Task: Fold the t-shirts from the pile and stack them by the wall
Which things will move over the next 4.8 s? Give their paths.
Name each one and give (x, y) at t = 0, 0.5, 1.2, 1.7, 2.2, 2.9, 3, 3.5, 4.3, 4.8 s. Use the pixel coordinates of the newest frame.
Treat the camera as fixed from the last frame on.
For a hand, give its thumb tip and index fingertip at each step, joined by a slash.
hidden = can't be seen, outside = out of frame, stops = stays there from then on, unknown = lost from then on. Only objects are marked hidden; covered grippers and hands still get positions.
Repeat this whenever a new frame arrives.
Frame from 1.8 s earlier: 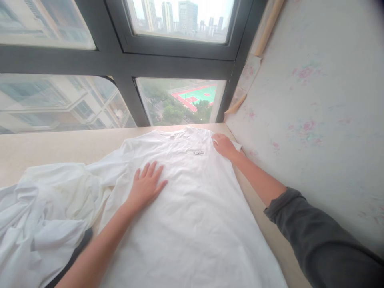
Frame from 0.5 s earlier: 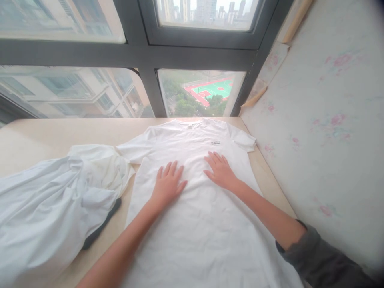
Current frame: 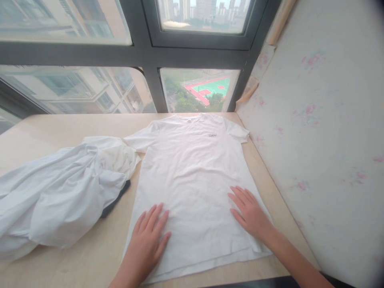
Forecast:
left hand: (167, 232)/(169, 212) (134, 285)/(143, 270) unknown
right hand: (234, 209)/(228, 196) (273, 247)/(257, 235) (296, 241)/(286, 231) (286, 246)/(281, 232) (304, 247)/(295, 240) (274, 234)/(268, 227) (255, 225)/(250, 214) (217, 200)/(216, 184) stops

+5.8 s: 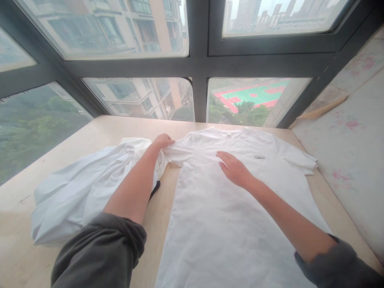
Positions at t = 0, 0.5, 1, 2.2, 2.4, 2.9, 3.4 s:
left hand: (175, 142)/(171, 143) (173, 141)/(171, 142) (171, 144)/(168, 146) (175, 161)/(173, 159) (175, 162)/(171, 159) (166, 149)/(161, 145) (171, 137)/(168, 137)
right hand: (221, 162)/(215, 155) (196, 142)/(194, 137) (174, 161)/(180, 158) (200, 158)/(196, 156) stops

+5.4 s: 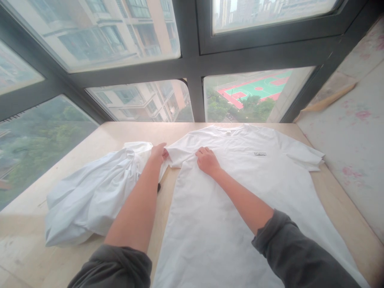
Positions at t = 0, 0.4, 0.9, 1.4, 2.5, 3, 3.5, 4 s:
right hand: (200, 159)/(196, 156) (200, 158)/(196, 157) (200, 158)/(196, 156) (198, 157)/(196, 156) (177, 168)/(174, 165) (206, 131)/(203, 136) (209, 146)/(209, 142) (209, 146)/(210, 146)

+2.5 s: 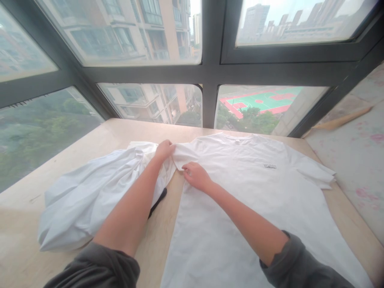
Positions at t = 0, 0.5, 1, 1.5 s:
left hand: (176, 145)/(174, 146) (212, 146)/(213, 140) (196, 171)/(198, 165) (188, 171)/(190, 170)
right hand: (186, 172)/(182, 169) (218, 138)/(213, 142) (218, 153)/(218, 148) (218, 153)/(219, 153)

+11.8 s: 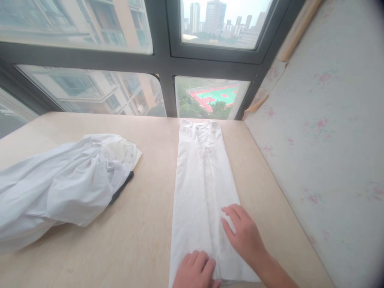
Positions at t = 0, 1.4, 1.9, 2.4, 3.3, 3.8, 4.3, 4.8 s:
left hand: (220, 275)/(211, 272) (229, 254)/(230, 226) (230, 243)/(230, 230) (219, 205)/(218, 191) (204, 146)/(205, 147) (206, 148)/(205, 146) stops
right hand: (226, 221)/(219, 211) (216, 156)/(213, 152) (206, 138)/(207, 132) (211, 125)/(212, 123) (210, 126)/(207, 124) (215, 151)/(210, 146) (216, 271)/(212, 253) (229, 274)/(219, 272)

